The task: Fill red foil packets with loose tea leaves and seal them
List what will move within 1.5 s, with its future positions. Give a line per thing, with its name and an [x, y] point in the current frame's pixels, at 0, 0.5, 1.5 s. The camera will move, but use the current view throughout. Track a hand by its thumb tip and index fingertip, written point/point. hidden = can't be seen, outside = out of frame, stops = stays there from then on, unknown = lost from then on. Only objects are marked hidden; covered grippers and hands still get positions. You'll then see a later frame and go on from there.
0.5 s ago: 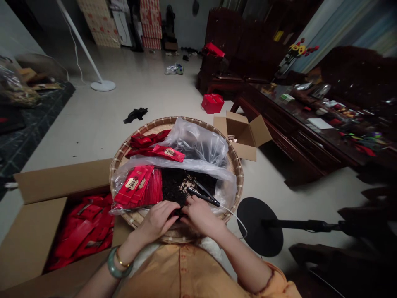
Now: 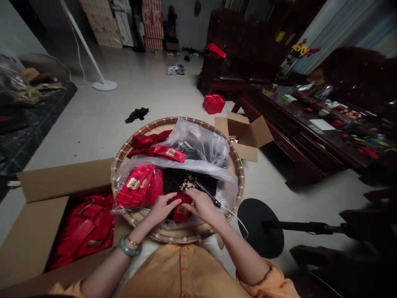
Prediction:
red foil tea packet: [182, 209] [174, 220] [181, 209]
left hand: [180, 201]/[183, 197] [181, 197]/[184, 199] [183, 218]/[182, 210]
right hand: [183, 206]/[183, 200] [180, 212]/[187, 215] [187, 189]/[188, 206]

